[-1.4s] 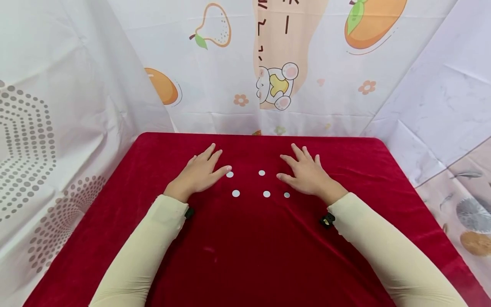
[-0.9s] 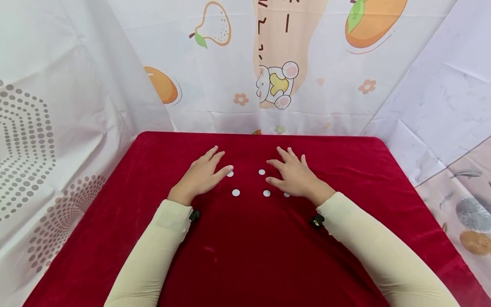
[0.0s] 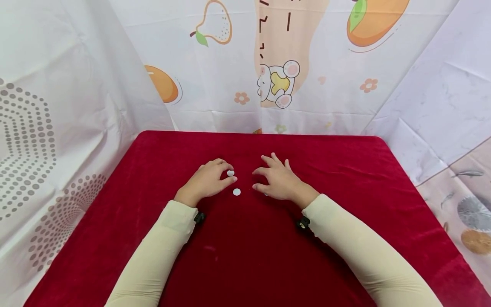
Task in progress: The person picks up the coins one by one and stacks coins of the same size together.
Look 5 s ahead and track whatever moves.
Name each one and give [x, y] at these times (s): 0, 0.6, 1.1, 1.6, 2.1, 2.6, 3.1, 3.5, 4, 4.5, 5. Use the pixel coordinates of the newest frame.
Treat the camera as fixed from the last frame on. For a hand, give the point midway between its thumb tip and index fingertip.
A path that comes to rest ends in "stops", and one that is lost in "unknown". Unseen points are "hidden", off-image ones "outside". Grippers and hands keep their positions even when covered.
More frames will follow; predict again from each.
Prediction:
large silver coin: [236, 192] [236, 192] [236, 192] [236, 192] [236, 192] [236, 192] [237, 192] [237, 192] [240, 191] [249, 193] [254, 198]
left hand: [231, 176] [234, 186] [235, 189] [235, 193] [230, 196] [230, 196] [231, 196] [232, 195] [235, 194] [244, 196] [248, 201]
right hand: [252, 181] [247, 187] [245, 190] [242, 193] [239, 193] [238, 194] [237, 194] [237, 194] [241, 192] [249, 196] [255, 201]

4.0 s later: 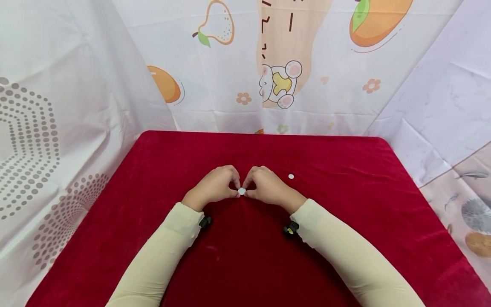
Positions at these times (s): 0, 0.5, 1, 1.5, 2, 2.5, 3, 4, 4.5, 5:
large silver coin: [242, 191] [251, 193] [255, 198] [257, 202] [257, 205] stops
left hand: [237, 194] [245, 197] [250, 201] [252, 206] [252, 209] [251, 211] [252, 211] [252, 186] [241, 158] [236, 156]
right hand: [242, 193] [251, 196] [257, 202] [258, 205] [258, 210] stops

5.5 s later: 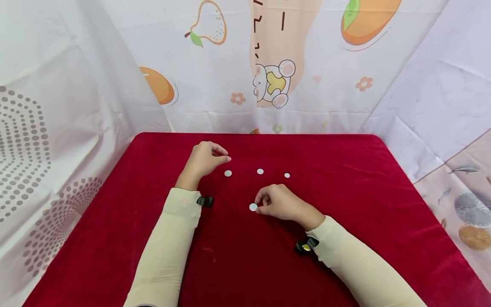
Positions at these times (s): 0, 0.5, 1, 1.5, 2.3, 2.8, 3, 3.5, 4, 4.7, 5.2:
left hand: [226, 158] [226, 164] [228, 169] [228, 171] [229, 173] [229, 174] [228, 174] stops

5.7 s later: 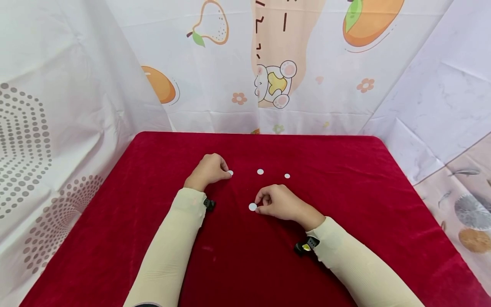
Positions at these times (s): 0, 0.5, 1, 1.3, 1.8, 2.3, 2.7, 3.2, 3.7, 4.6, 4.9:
large silver coin: [230, 173] [233, 173] [237, 174] [239, 175] [245, 181] [253, 186] [255, 191] [253, 195] [251, 199] stops
left hand: [227, 176] [230, 175] [233, 176] [236, 178] [242, 183] [249, 188] [251, 192] [248, 197] [245, 201] stops

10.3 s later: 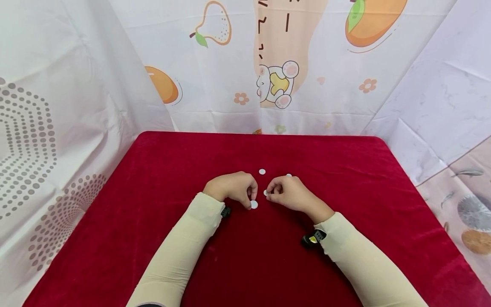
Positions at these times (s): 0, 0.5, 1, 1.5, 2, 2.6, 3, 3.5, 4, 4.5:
left hand: [248, 206] [248, 207] [248, 207] [248, 207] [249, 207] [249, 206] [249, 207] [248, 206] [255, 179] [260, 173]

